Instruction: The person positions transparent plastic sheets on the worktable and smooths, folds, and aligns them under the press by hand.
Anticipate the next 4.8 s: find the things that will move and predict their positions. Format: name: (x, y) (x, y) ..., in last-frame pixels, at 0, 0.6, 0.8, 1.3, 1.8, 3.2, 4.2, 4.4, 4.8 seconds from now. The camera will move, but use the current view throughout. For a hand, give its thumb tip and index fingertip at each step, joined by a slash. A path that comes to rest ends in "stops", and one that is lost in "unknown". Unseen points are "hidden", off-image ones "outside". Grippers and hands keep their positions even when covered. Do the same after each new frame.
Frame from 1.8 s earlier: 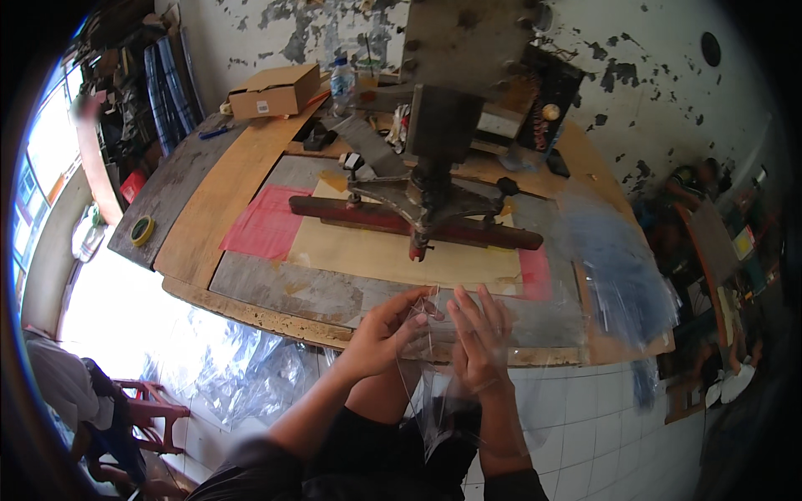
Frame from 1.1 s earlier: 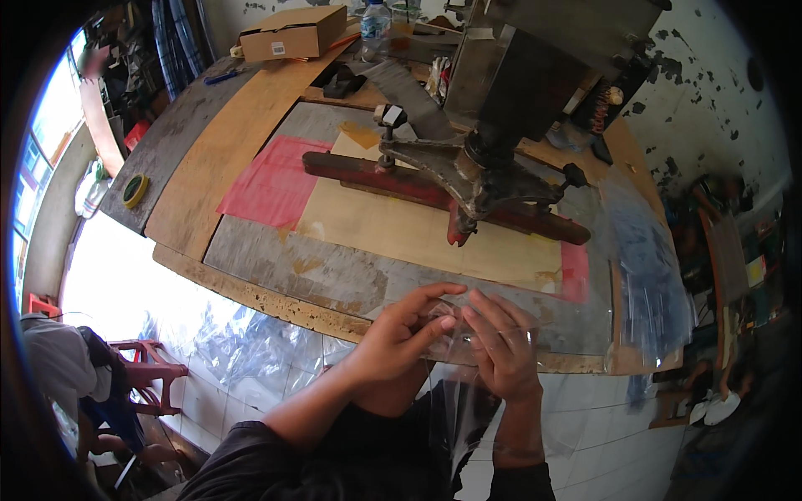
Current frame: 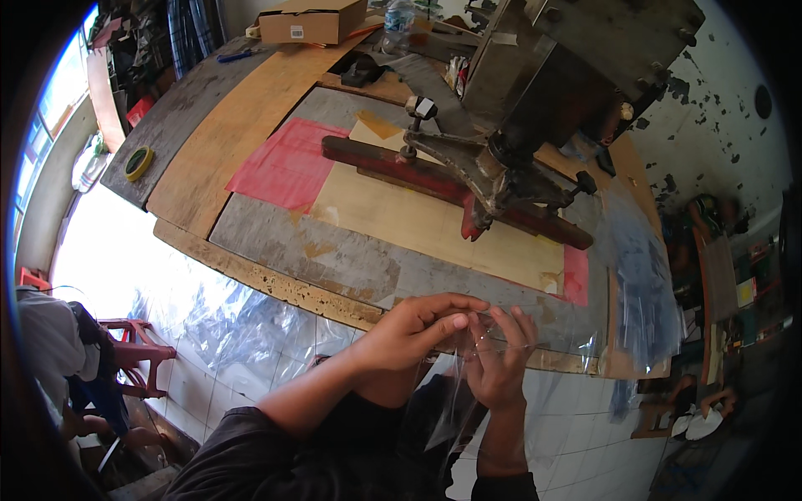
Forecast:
transparent plastic sheet: (508, 382) (510, 380) (508, 381) (508, 382) (509, 378) (503, 370) (540, 398) (523, 402) (553, 383)
left hand: (464, 320)/(479, 302) (468, 325)/(484, 315) (466, 324)/(480, 317) (462, 323)/(474, 327) (458, 307)/(465, 311) (466, 310)/(474, 306) (525, 356)/(522, 343) (524, 369)/(526, 332) (457, 422)/(471, 340)
right hand: (460, 349)/(467, 319) (459, 348)/(461, 322) (462, 344)/(476, 314) (463, 353)/(467, 329) (465, 341)/(474, 309) (520, 343)/(544, 305) (574, 500)/(585, 467) (538, 371)/(555, 344) (660, 319)/(656, 310)

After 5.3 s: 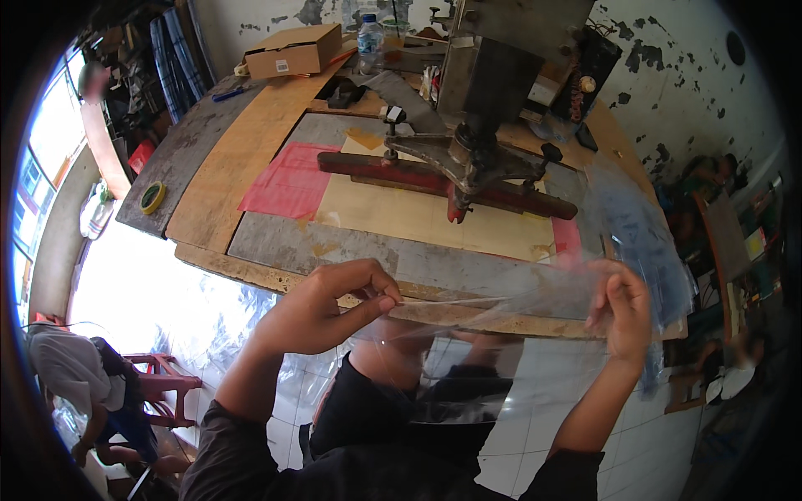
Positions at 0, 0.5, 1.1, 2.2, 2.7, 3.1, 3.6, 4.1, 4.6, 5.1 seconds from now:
transparent plastic sheet: (482, 336) (433, 322) (418, 311) (420, 313) (421, 312) (427, 318) (420, 317) stops
left hand: (388, 309)/(391, 297) (296, 256)/(321, 244) (333, 239)/(344, 253) (348, 253)/(356, 252) (346, 255)/(350, 221) (352, 252)/(351, 235) stops
right hand: (612, 273)/(592, 263) (625, 295)/(608, 269) (528, 276)/(520, 279) (544, 273)/(539, 275) (541, 273)/(541, 269) (540, 276)/(539, 266) (533, 278)/(534, 268) (520, 280)/(521, 260) (522, 280)/(522, 266) (524, 277)/(521, 269)

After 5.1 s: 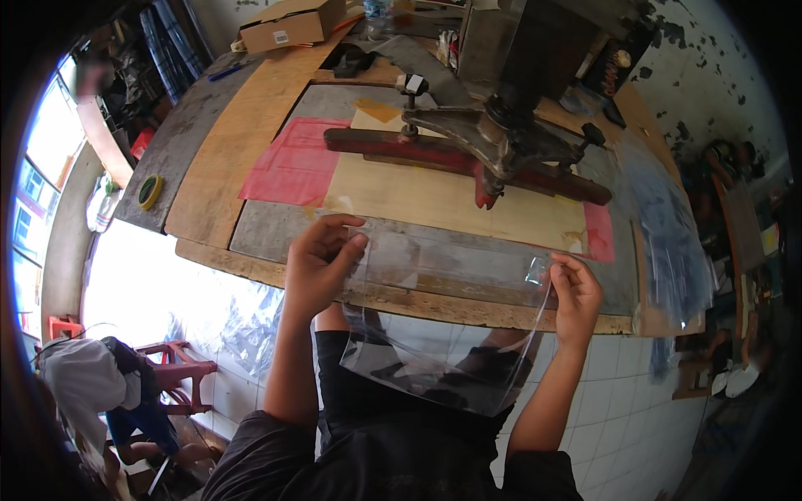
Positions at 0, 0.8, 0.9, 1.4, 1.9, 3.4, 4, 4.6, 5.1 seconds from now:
left hand: (360, 240)/(358, 223) (390, 276)/(389, 251) (412, 294)/(387, 254) (436, 310)/(409, 249) (453, 321)/(440, 256) (446, 321)/(431, 255) unknown
right hand: (554, 267)/(551, 257) (533, 287)/(530, 269) (513, 300)/(522, 271) (479, 316)/(506, 268) (474, 321)/(504, 269) (479, 329)/(506, 271) (477, 326)/(505, 272) (465, 323)/(495, 274) (462, 320)/(487, 276)

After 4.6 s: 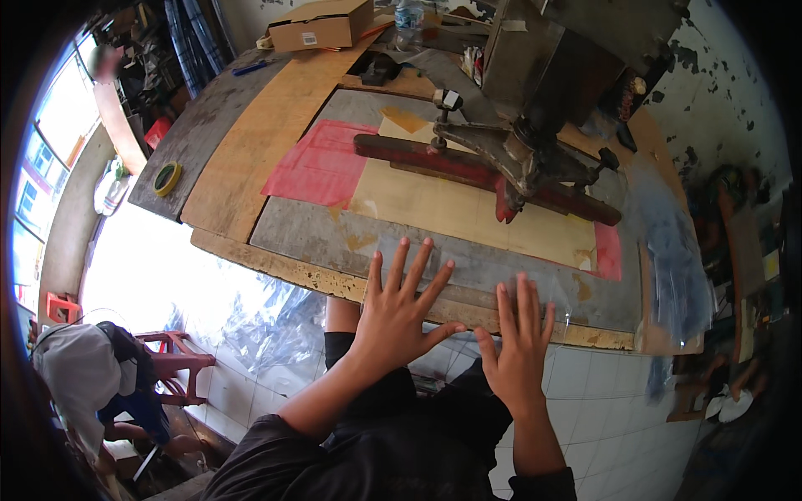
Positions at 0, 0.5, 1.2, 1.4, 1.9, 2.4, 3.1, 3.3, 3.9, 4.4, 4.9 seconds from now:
right hand: (479, 331)/(510, 285) (476, 328)/(502, 287) (478, 329)/(516, 287) (474, 331)/(517, 287) (470, 330)/(494, 289) (477, 331)/(501, 290) (523, 328)/(545, 286) (534, 325)/(557, 285) (532, 328)/(554, 286) stops

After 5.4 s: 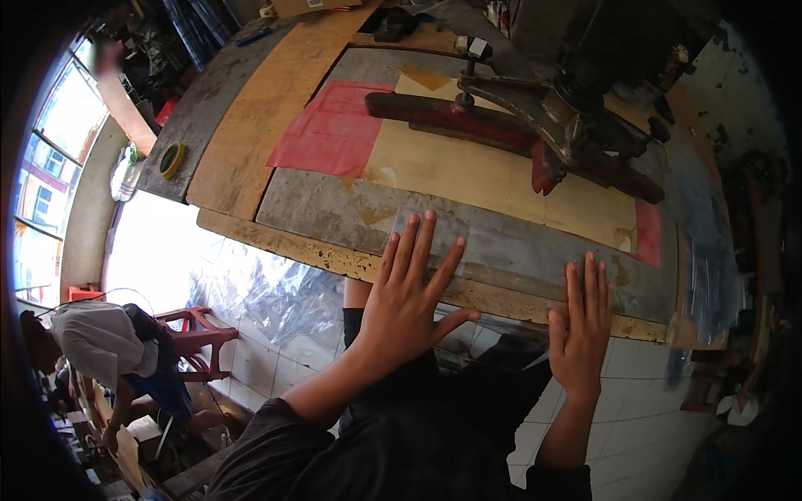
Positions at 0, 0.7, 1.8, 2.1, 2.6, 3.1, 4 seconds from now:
transparent plastic sheet: (484, 291) (494, 293) (494, 291) (489, 291) (554, 317) (530, 373) (488, 330)
left hand: (478, 316)/(462, 239) (476, 294)/(465, 226) unknown
right hand: (554, 310)/(572, 265) (549, 297)/(572, 251) (536, 338)/(549, 307) (561, 361)/(562, 360) (645, 387)/(644, 372) (642, 352)/(646, 336) (551, 288)/(568, 257)

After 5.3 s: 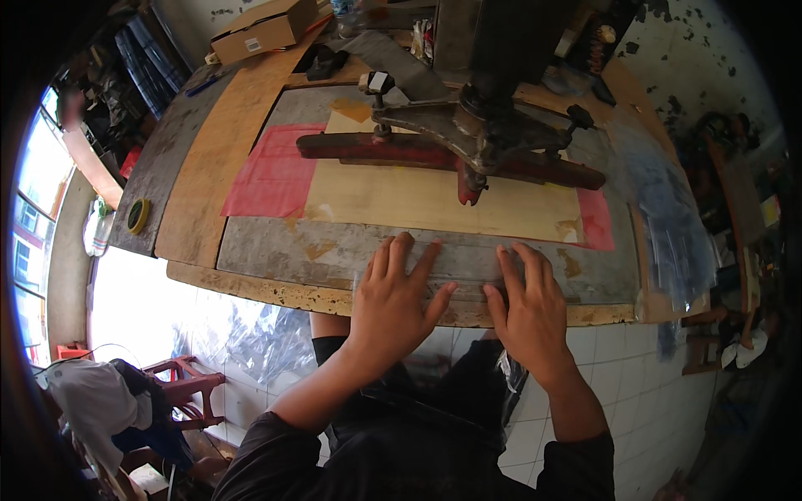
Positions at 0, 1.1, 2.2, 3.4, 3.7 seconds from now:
transparent plastic sheet: (445, 332) (450, 314) (459, 312) stops
left hand: (449, 288)/(435, 243) (436, 296)/(409, 243) (351, 268)/(328, 239) (422, 310)/(413, 253) (397, 268)/(391, 223)
right hand: (489, 289)/(505, 249) (482, 299)/(513, 257) (561, 284)/(569, 263) (513, 300)/(530, 252) (514, 298)/(530, 252)

